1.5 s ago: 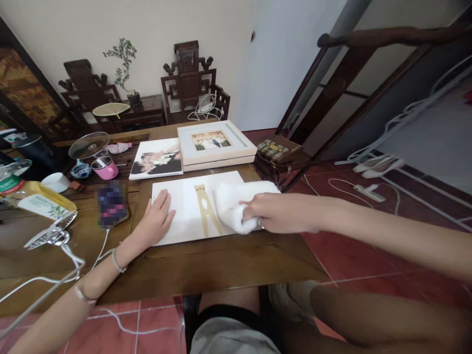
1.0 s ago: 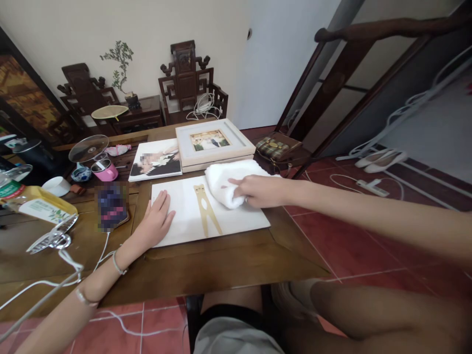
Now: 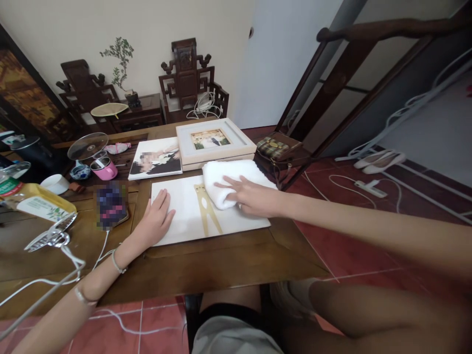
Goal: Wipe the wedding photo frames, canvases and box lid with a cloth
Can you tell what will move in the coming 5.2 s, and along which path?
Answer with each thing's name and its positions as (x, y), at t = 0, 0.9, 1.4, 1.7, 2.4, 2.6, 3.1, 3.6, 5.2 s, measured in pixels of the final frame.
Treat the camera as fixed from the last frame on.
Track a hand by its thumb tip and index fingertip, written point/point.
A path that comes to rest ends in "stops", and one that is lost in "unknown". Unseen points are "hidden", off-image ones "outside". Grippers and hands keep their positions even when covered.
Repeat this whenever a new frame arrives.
white fluffy cloth: (232, 182) (220, 198) (214, 189) (213, 226) (200, 187) (204, 205) (197, 201) (173, 201) (197, 183)
left hand: (173, 211)/(173, 194) (168, 212)/(169, 195) (172, 212)/(171, 195) (170, 212)/(170, 195) (166, 211)/(168, 196) (163, 212)/(166, 197) (162, 212)/(165, 197) (146, 194)/(146, 183) (161, 214)/(166, 198)
right hand: (246, 204)/(224, 204) (238, 222)/(223, 229) (216, 211)/(202, 213) (222, 264)/(206, 263) (202, 209)/(187, 209) (200, 235)/(186, 236) (195, 226)/(183, 229) (175, 233)/(165, 233) (188, 185)/(183, 194)

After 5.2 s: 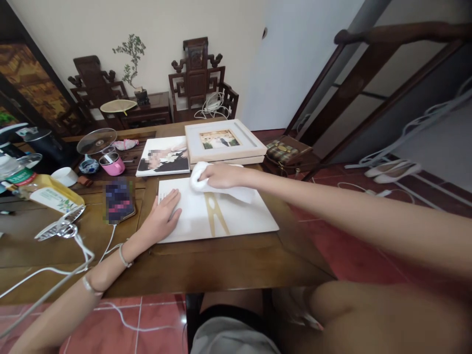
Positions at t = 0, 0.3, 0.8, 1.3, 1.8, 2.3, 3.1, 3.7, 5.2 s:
white fluffy cloth: (218, 181) (243, 179) (258, 192) (268, 223) (245, 178) (234, 220) (225, 187) (220, 224) (211, 189)
right hand: (210, 182)/(202, 191) (242, 183)/(226, 185) (277, 214)/(257, 221) (298, 245)/(278, 255) (250, 201)/(232, 203) (258, 259)/(245, 265) (227, 214)/(210, 211) (229, 258)/(217, 262) (207, 219)/(195, 212)

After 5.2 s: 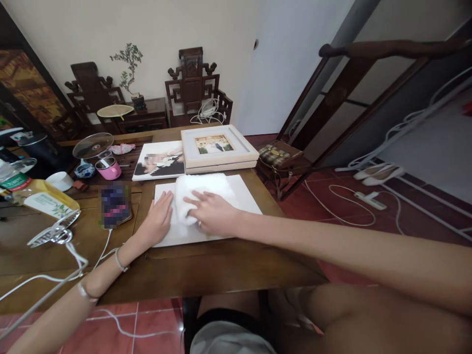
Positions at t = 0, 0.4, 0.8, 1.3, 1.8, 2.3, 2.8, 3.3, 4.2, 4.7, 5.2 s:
white fluffy cloth: (203, 194) (185, 206) (202, 214) (185, 193) (188, 187) (241, 184) (266, 230) (238, 181) (230, 192) (211, 207) (213, 193)
left hand: (172, 208)/(174, 195) (159, 193)/(158, 184) (166, 199)/(166, 188) (172, 213)/(176, 197) (172, 213)/(176, 197) (174, 213)/(177, 199) (179, 213)/(182, 198) unknown
right hand: (199, 221)/(189, 215) (184, 239)/(176, 235) (209, 240)/(203, 244) (178, 192)/(173, 198) (182, 191)/(176, 199) (248, 200)/(236, 206) (289, 239)/(271, 252) (245, 194)/(230, 197) (241, 204)/(225, 208) (216, 230)/(205, 235) (222, 211)/(208, 216)

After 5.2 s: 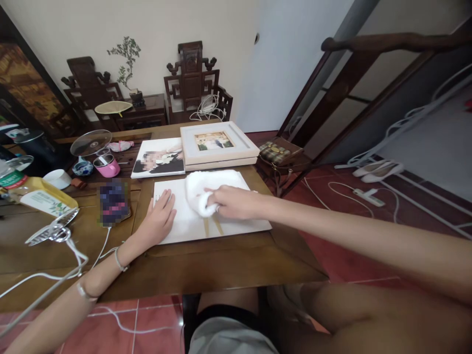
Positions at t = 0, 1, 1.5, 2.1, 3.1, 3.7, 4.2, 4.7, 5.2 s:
white fluffy cloth: (212, 190) (204, 211) (203, 180) (204, 207) (193, 222) (164, 185) (220, 178) (233, 214) (219, 178)
left hand: (174, 210)/(177, 197) (172, 210)/(176, 196) (177, 208)/(180, 196) (169, 210)/(175, 196) (165, 197)/(169, 189) (167, 211)/(174, 201) (162, 213)/(168, 199) (167, 212)/(172, 198) (167, 211)/(172, 199)
right hand: (222, 208)/(207, 213) (221, 233)/(208, 244) (199, 202)/(188, 199) (220, 233)/(208, 240) (207, 254)/(200, 261) (160, 192)/(154, 199) (223, 186)/(211, 190) (248, 234)/(232, 246) (224, 194)/(212, 202)

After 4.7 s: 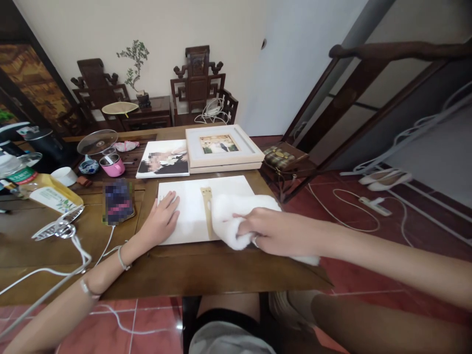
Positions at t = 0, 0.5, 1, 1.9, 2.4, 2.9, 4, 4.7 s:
white fluffy cloth: (245, 217) (230, 181) (246, 211) (254, 213) (212, 188) (213, 211) (225, 196) (205, 168)
large dark wedding photo canvas with white back and stand: (209, 209) (209, 209) (209, 209) (209, 209) (209, 209) hidden (212, 208) (180, 177)
left hand: (177, 212)/(182, 199) (177, 212)/(182, 200) (179, 212)/(183, 200) (180, 210)/(184, 197) (173, 200)/(176, 190) unknown
right hand: (260, 237)/(243, 248) (235, 197)/(222, 204) (280, 231)/(265, 242) (257, 222)/(243, 232) (209, 206)/(199, 206) (239, 224)/(223, 237) (225, 241)/(213, 227) (215, 198)/(195, 185)

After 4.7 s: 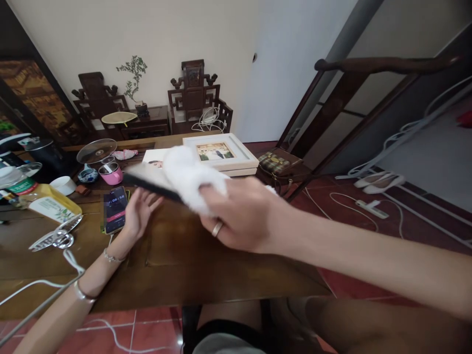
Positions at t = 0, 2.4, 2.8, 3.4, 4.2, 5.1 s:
white fluffy cloth: (198, 179) (227, 223) stops
large dark wedding photo canvas with white back and stand: (176, 187) (131, 240) (134, 237) (121, 200) (123, 179) (139, 190)
small white wedding couple photo canvas: (156, 157) (149, 166) (147, 163) (135, 144) (128, 156) (136, 168)
left hand: (139, 187)/(150, 182) (115, 272)/(107, 266) (119, 265)/(109, 253) (116, 212)/(114, 206) (123, 172)/(123, 174) (138, 183)/(131, 182)
right hand: (203, 208)/(186, 197) (161, 183)/(157, 178) (153, 176)/(150, 178) (152, 146)/(145, 145) (136, 164)/(135, 162) (152, 187)/(144, 184)

